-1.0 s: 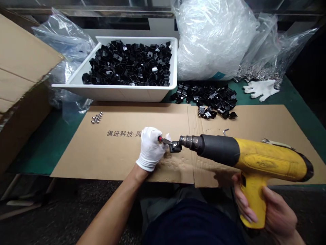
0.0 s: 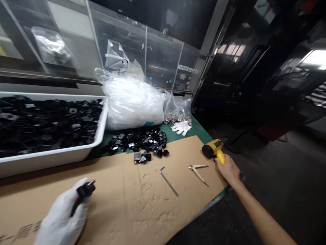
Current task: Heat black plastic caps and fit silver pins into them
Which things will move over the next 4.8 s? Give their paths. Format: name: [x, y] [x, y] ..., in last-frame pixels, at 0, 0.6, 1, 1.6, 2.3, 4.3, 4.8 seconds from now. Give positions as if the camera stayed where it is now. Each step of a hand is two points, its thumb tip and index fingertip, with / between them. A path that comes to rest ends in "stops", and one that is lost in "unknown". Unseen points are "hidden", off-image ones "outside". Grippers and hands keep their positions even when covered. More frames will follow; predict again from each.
yellow heat gun: [216, 149] [204, 157] hidden hidden hidden hidden hidden
red-handled pliers: [78, 201] outside outside outside outside outside outside
black plastic cap with silver pin: [87, 189] [78, 228] outside outside outside outside outside
metal hex key: [169, 182] [169, 185] [168, 187] [166, 190] outside hidden hidden
left hand: [90, 198]/[89, 181] outside/[98, 237] outside outside outside outside outside
right hand: [218, 159]/[222, 156] [170, 194]/[172, 187] unknown

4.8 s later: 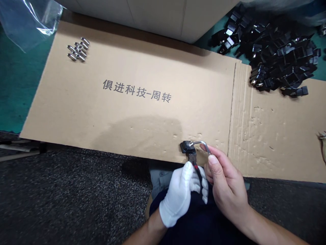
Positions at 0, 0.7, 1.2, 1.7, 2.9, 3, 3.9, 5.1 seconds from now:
metal hex key: hidden [209, 154] [210, 158] [209, 159] [207, 156] [207, 161] [207, 160] [210, 150]
left hand: [191, 162]/[205, 179] [192, 162]/[206, 170] [191, 161]/[203, 175] [193, 163]/[204, 172] unknown

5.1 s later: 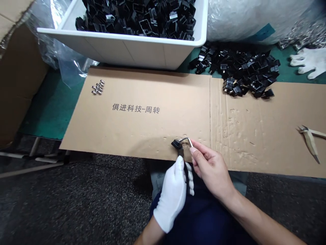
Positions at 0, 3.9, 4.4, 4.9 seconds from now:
red-handled pliers: [182, 158] outside outside outside
left hand: [183, 158]/[191, 173] outside outside [93, 17]/[93, 11]

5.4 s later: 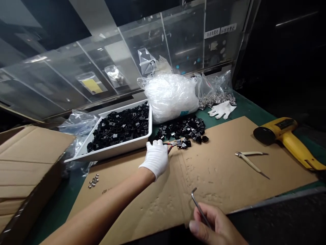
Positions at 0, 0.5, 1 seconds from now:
red-handled pliers: [169, 146] [180, 142] [179, 141]
metal hex key: [201, 211] [211, 204] [214, 203]
left hand: [164, 155]/[164, 150] [175, 147]/[175, 146] [175, 144]/[175, 145]
right hand: [190, 226]/[199, 230] [202, 212]/[207, 221] [205, 207]/[211, 217]

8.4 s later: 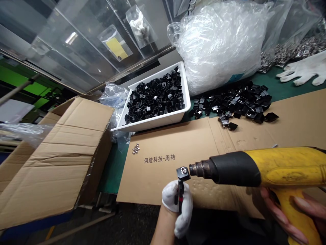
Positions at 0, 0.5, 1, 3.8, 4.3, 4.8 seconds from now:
black plastic cap with silver pin: [183, 173] [184, 172] [184, 172] [190, 170] stops
left hand: [177, 183]/[179, 222] [176, 184]/[181, 223] [176, 184]/[182, 221] [177, 184]/[191, 213] stops

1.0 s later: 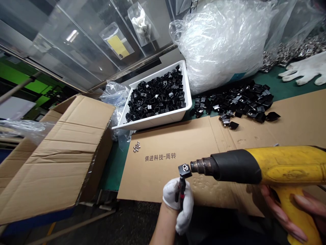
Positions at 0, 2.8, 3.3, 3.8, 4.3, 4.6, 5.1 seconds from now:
red-handled pliers: [182, 191] [185, 189] [184, 188] [185, 188] [186, 181] [191, 177] [191, 172]
black plastic cap with silver pin: [185, 170] [191, 168] [190, 167] [190, 167] [187, 161] [191, 161] [188, 157]
left hand: [177, 182]/[183, 218] [177, 182]/[191, 210] [177, 181]/[191, 209] [177, 181]/[191, 208] [179, 176]/[196, 198] [183, 172]/[204, 190] [184, 169]/[203, 182]

